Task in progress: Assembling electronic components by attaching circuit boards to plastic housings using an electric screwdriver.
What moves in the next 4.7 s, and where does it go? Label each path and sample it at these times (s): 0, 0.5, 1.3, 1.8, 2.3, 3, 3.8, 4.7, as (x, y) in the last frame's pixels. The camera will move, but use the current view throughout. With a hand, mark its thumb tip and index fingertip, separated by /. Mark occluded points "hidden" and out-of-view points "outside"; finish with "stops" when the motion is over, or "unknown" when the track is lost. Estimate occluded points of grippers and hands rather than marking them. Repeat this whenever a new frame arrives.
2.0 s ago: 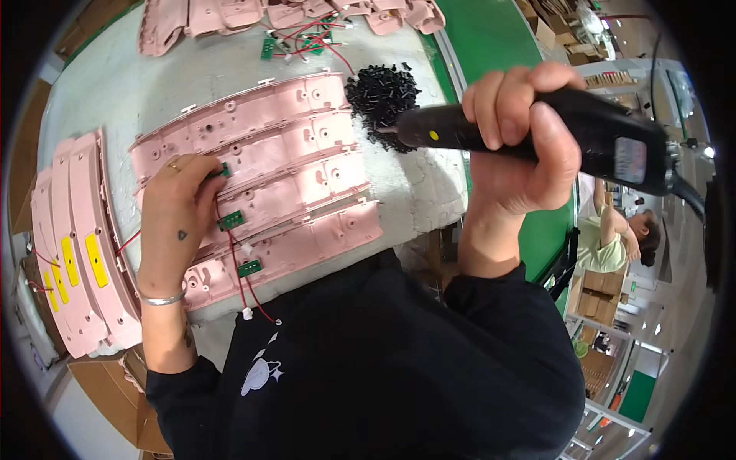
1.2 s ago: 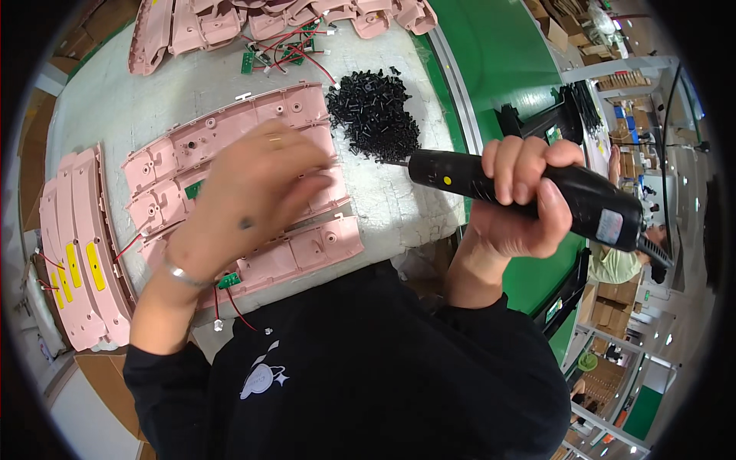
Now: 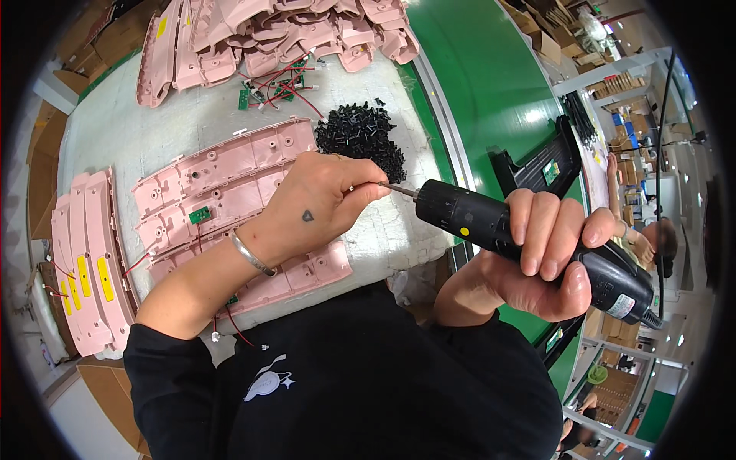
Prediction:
black electric screwdriver: (535, 242) (529, 256) (518, 273) (505, 264) (472, 254) (369, 227) (136, 247) (118, 262)
left hand: (378, 192)/(379, 186) (346, 205)/(357, 193) (340, 199)/(338, 187) (334, 201)/(332, 190) (301, 202)/(306, 191) (224, 221)/(222, 213) (196, 229)/(186, 227) (188, 232)/(178, 223)
right hand: (577, 280)/(597, 236) (530, 274)/(552, 234) (568, 330)/(605, 280) (563, 320)/(596, 273) (548, 297)/(578, 250) (470, 258)/(476, 175) (135, 257)/(127, 209) (128, 300)/(80, 242)

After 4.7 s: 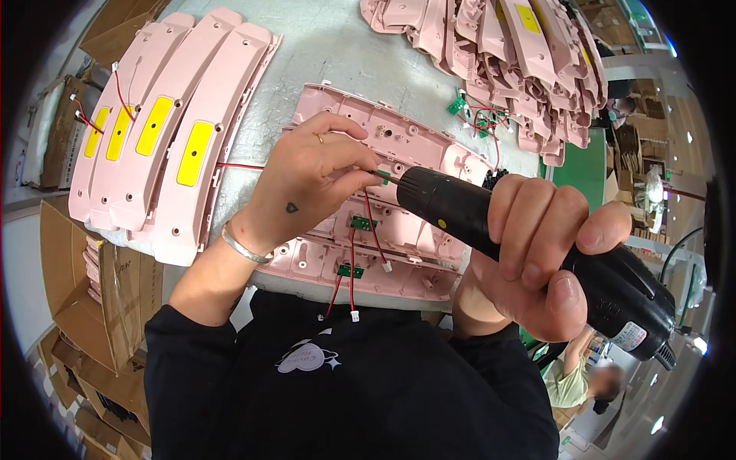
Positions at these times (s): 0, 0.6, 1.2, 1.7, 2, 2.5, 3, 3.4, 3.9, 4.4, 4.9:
black electric screwdriver: (535, 245) (534, 256) (515, 243) (488, 247) (485, 252) (567, 302) (585, 315) (594, 313) (626, 279) (628, 277) (622, 273)
green circuit board with red wire: hidden hidden hidden hidden hidden hidden hidden hidden (464, 101) (496, 46) outside
left hand: (365, 178)/(370, 164) (377, 180)/(375, 170) (359, 159)/(358, 145) (353, 157)/(352, 147) (350, 152)/(348, 144) (381, 155)/(391, 147) (427, 172)/(439, 187) (469, 176)/(475, 192) (460, 108)/(445, 97) (477, 50)/(481, 43) (438, 21)/(447, 8)
right hand: (557, 297)/(601, 240) (557, 313)/(600, 260) (501, 269)/(540, 215) (430, 253)/(477, 205) (411, 250)/(458, 206) (592, 391)/(634, 355) (608, 383)/(639, 353) (618, 377)/(639, 351) (640, 325)/(660, 309) (644, 316)/(661, 296) (641, 317)/(660, 296)

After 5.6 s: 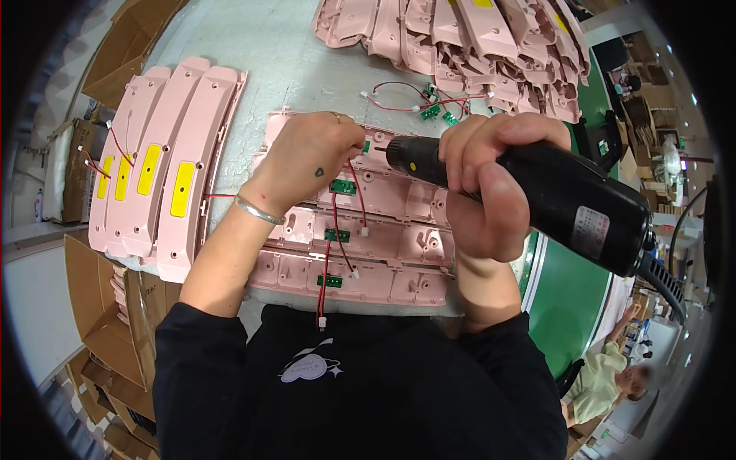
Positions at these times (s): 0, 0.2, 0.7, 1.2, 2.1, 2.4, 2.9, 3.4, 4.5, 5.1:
black electric screwdriver: (523, 187) (509, 179) (495, 172) (450, 156) (574, 270) (574, 274) (594, 311) (594, 315) (509, 145) (458, 102)
left hand: (355, 148)/(354, 144) (353, 148)/(356, 143) (354, 149)/(357, 143) (329, 153)/(335, 144) (366, 169)/(375, 154) (409, 205)/(422, 193) (487, 244)/(487, 231) (492, 245)/(491, 235) (339, 143)/(335, 131) (337, 148)/(335, 134)
right hand: (494, 168)/(512, 114) (474, 161)/(493, 109) (398, 144)/(424, 118) (388, 150)/(413, 120) (570, 259)/(578, 234) (573, 263)/(585, 241) (605, 326)/(627, 299) (605, 344)/(628, 319) (464, 118)/(494, 71) (391, 94)/(409, 55)

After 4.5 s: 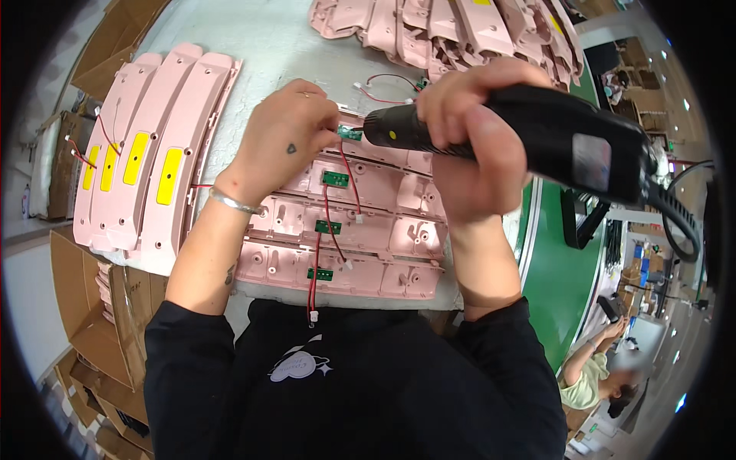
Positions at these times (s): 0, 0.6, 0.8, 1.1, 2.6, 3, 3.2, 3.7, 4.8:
black electric screwdriver: (512, 136) (455, 90) (446, 82) (456, 82) (530, 165) (506, 155) (464, 114) (432, 116) (552, 194)
left hand: (333, 133)/(328, 121) (330, 139)/(328, 124) (331, 141)/(328, 126) (330, 136)/(328, 124) (362, 134)/(357, 123) (353, 142)/(362, 121) (324, 117)/(341, 81) (319, 124)/(344, 104) (322, 133)/(343, 111)
right hand: (468, 108)/(499, 65) (395, 82)/(414, 45) (380, 81)/(401, 50) (407, 75)/(430, 35) (614, 237)/(645, 141) (574, 210)/(611, 116) (446, 105)/(474, 54) (404, 114)/(426, 64) (583, 187)/(587, 124)

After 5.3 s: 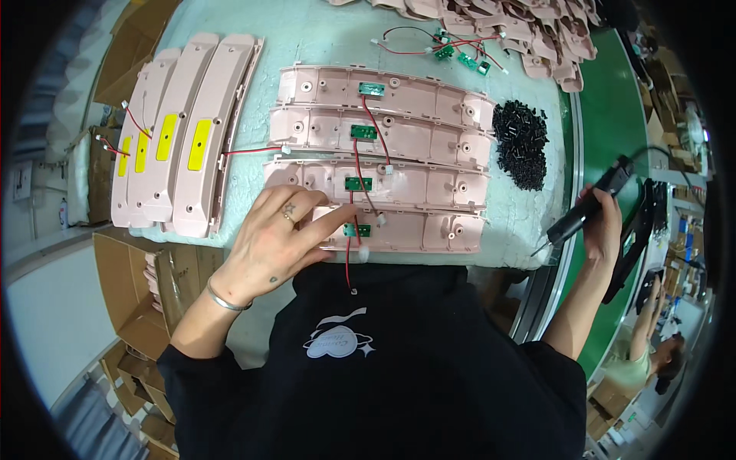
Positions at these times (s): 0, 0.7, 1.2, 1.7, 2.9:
black electric screwdriver: (590, 204) (565, 182) (581, 180) stops
pink plastic housing: (374, 230) (392, 96) (411, 95) (419, 88) hidden
pink plastic housing: (377, 184) (377, 184) (377, 184) (395, 216) (456, 246)
pink plastic housing: (381, 135) (381, 135) (381, 135) (381, 135) (417, 201)
pink plastic housing: (385, 93) (385, 93) (385, 93) (418, 118) hidden
left hand: (320, 259)/(344, 205) (341, 63)/(340, 76) (392, 119)/(415, 77) (400, 112)/(439, 71) (197, 112)/(190, 55)
right hand: (599, 186)/(594, 179) (560, 187)/(585, 170) (455, 202)/(464, 164) (432, 245)/(432, 232) (473, 182)/(492, 174)

